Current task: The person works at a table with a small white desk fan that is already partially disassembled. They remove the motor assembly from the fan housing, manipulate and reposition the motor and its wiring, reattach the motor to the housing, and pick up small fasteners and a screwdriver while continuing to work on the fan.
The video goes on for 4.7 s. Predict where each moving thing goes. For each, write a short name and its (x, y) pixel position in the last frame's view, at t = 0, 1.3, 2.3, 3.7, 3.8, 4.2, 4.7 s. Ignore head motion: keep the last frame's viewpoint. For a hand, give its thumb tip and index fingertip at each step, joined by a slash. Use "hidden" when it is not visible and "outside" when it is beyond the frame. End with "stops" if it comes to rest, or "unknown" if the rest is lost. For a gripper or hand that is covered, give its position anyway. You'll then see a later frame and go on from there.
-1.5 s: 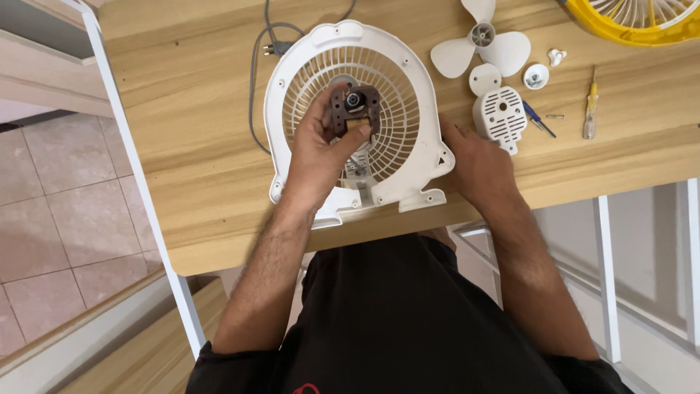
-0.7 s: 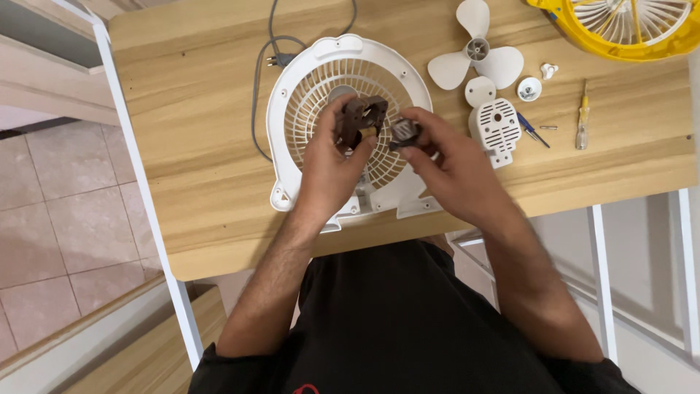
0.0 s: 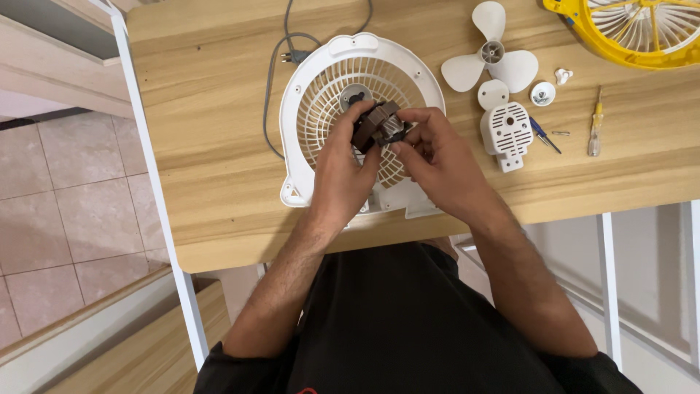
dark motor stator with yellow coil: (372, 124) (366, 130) (364, 122) (365, 130) (366, 131) (353, 130) (337, 127)
motor rotor with shaft and black bracket: (393, 129) (381, 126) (370, 122) (375, 138) (376, 141) (364, 137) (330, 118)
left hand: (378, 147)/(367, 100) (381, 150)/(366, 103) (356, 128)/(357, 103) (377, 153)/(360, 101) (377, 156)/(363, 103) (361, 156)/(346, 115) (329, 122)/(323, 100)
right hand: (396, 149)/(400, 118) (388, 146)/(392, 117) (377, 137)/(375, 94) (392, 134)/(379, 111) (393, 134)/(379, 110) (423, 128)/(413, 108) (553, 141)/(553, 135)

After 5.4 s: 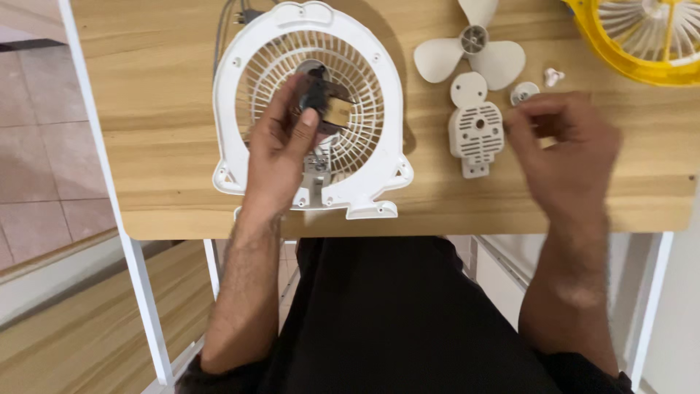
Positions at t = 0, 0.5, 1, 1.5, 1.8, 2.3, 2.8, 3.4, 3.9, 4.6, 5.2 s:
dark motor stator with yellow coil: (326, 106) (316, 105) (312, 100) (316, 98) (313, 98) (308, 97) (296, 106) (317, 105) (319, 106) (315, 104) (314, 105)
motor rotor with shaft and black bracket: (313, 98) (326, 113) (323, 111) (328, 108) (326, 107) (318, 111) (282, 94) (308, 95) (316, 107) (328, 106) (327, 107)
yellow tester screwdriver: (579, 133) (579, 133) (579, 133) (579, 133) (579, 133) (579, 133) (593, 127) (608, 121) (362, 111) (366, 131) (361, 118)
long metal screw: (426, 118) (326, 97) (324, 92) (326, 83) hidden hidden hidden hidden hidden (335, 106) (333, 101)
left hand: (312, 114)/(298, 77) (329, 128)/(307, 81) (325, 128)/(305, 75) (330, 126)/(314, 71) (327, 124)/(309, 70) (315, 128)/(305, 77) (265, 92)/(275, 72) (298, 101)/(302, 72) (312, 116)/(301, 77) (330, 116)/(309, 74) (331, 121)/(306, 77)
right hand: (508, 111)/(520, 109) (346, 111)/(336, 93) (346, 115)/(335, 91) (352, 109)/(338, 80) (343, 103)/(336, 78) (330, 109)/(329, 81) (558, 115)/(570, 101) (597, 154)/(606, 141) (380, 135)/(374, 94) (378, 139)/(371, 106) (380, 133)/(368, 105)

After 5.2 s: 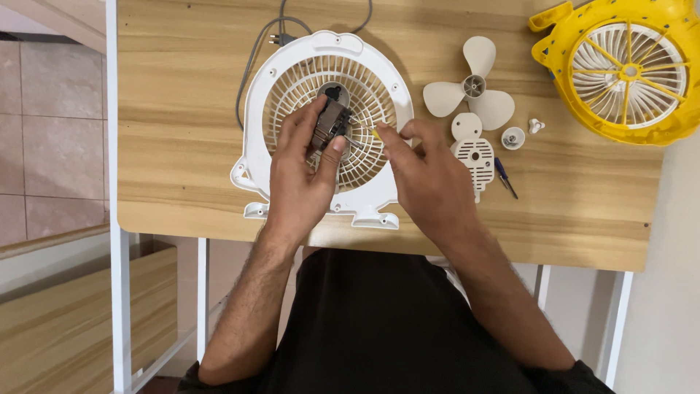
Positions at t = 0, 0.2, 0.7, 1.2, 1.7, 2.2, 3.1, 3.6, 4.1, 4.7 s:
dark motor stator with yellow coil: (328, 124) (331, 126) (329, 129) (335, 133) (337, 138) (338, 135) (340, 132) (346, 129) (357, 131) (347, 119)
motor rotor with shaft and black bracket: (340, 127) (344, 129) (342, 131) (346, 141) (346, 146) (348, 144) (351, 141) (356, 139) (366, 141) (355, 127)
yellow tester screwdriver: (377, 135) (381, 136) (386, 140) (381, 150) (376, 151) (372, 147) (372, 139) (386, 150) (384, 133) (415, 125)
left hand: (343, 139)/(324, 98) (347, 141)/(327, 100) (343, 145)/(324, 104) (344, 153)/(331, 107) (345, 158)/(334, 111) (346, 158)/(337, 113) (349, 155)/(338, 111) (353, 152)/(343, 106) (366, 153)/(357, 106) (356, 141)/(344, 86)
right hand: (385, 156)/(378, 129) (386, 153)/(389, 129) (384, 150)/(398, 135) (389, 152)/(373, 162) (383, 163)/(376, 140) (385, 159)/(374, 139) (381, 155)/(367, 140) (387, 141)/(373, 147) (385, 147)/(388, 135) (387, 143)/(398, 122)

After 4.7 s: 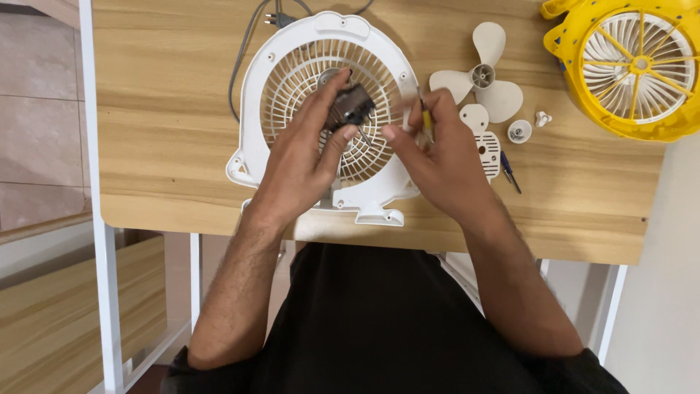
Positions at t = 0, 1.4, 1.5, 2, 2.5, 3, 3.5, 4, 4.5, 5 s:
dark motor stator with yellow coil: (348, 108) (324, 110) (314, 108) (281, 110) (317, 124) (326, 124) (323, 111) (327, 115) (333, 112) (334, 113)
motor rotor with shaft and black bracket: (357, 117) (337, 117) (328, 116) (300, 110) (331, 127) (339, 125) (345, 111) (342, 118) stops
yellow tester screwdriver: (427, 118) (524, 143) (552, 149) (501, 198) (498, 183) (522, 188) (420, 147) (386, 136) (381, 140) (381, 140)
small blue screwdriver: (510, 172) (510, 172) (510, 172) (510, 172) (503, 168) (526, 149) stops
long metal screw: (509, 178) (509, 178) (509, 178) hidden hidden hidden (373, 114) (343, 100) (346, 103) (349, 105)
left hand: (358, 132)/(345, 73) (345, 129)/(327, 80) (334, 130)/(315, 80) (309, 125)/(285, 86) (333, 138)/(314, 92) (340, 137)/(324, 90) (350, 128)/(330, 84) (349, 137)/(335, 87) (347, 133)/(337, 81) (348, 131)/(332, 91)
right hand: (390, 134)/(401, 112) (500, 118)/(500, 132) (527, 131)/(527, 130) (490, 188)/(496, 183) (489, 183)/(498, 182) (507, 172)/(514, 172) (387, 132)/(388, 115) (352, 123)/(359, 107) (347, 123)/(357, 114) (355, 129)/(361, 114)

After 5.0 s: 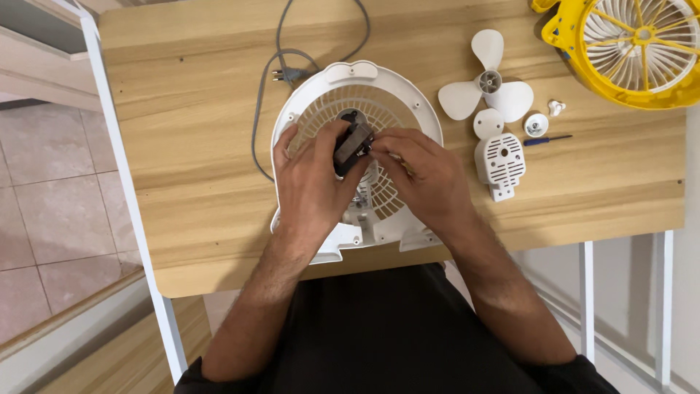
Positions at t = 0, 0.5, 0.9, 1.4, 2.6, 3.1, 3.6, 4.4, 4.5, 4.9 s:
dark motor stator with yellow coil: (351, 146) (352, 141) (340, 131) (344, 134) (340, 137) (342, 138) (347, 136) (350, 129) stops
motor rotor with shaft and black bracket: (364, 147) (368, 141) (361, 129) (367, 137) (355, 137) (355, 138) (359, 136) (360, 132) stops
yellow tester screwdriver: (402, 162) hidden hidden hidden (376, 154) (384, 155) (390, 156) (388, 165) (394, 166) (377, 146)
left hand: (366, 159)/(346, 126) (373, 157)/(347, 118) (363, 143)/(345, 111) (363, 137)/(352, 115) (361, 146)/(337, 113) (361, 142)/(333, 109) (364, 142)/(342, 108) (359, 141)/(344, 105) (361, 140)/(342, 101) (364, 138)/(339, 101)
right hand: (375, 157)/(379, 143) (377, 151)/(395, 132) (398, 160)/(401, 116) (395, 163)/(382, 119) (382, 171)/(371, 141) (379, 170)/(395, 151) (378, 170)/(393, 147) (372, 170)/(381, 147) (376, 165)/(382, 146) (380, 155)/(381, 136)

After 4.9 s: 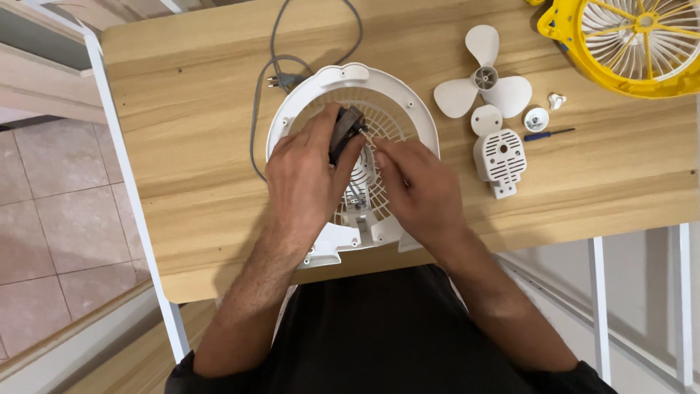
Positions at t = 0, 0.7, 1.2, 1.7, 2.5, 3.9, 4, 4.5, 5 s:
dark motor stator with yellow coil: (345, 131) (340, 131) (335, 133) (335, 140) (345, 137) (360, 141) (361, 140) (352, 124) (359, 140)
motor rotor with shaft and black bracket: (357, 130) (352, 131) (348, 133) (348, 140) (358, 138) (374, 141) (375, 140) (364, 118) (359, 136)
yellow tester screwdriver: (375, 147) (369, 143) (377, 153) (378, 166) (370, 146) (385, 150) (386, 150) (442, 149) (413, 126)
left hand: (361, 140)/(334, 104) (357, 138)/(332, 104) (355, 141)/(331, 108) (350, 150)/(329, 115) (360, 143)/(337, 108) (374, 148)/(352, 113) (376, 145)/(356, 110) (362, 125)/(339, 103) (353, 145)/(347, 105)
right hand: (378, 156)/(378, 137) (374, 160)/(373, 132) (387, 170)/(376, 150) (373, 178)/(375, 148) (378, 172)/(371, 146) (390, 167)/(389, 148) (395, 161)/(392, 141) (417, 157)/(410, 145) (374, 140)/(398, 131)

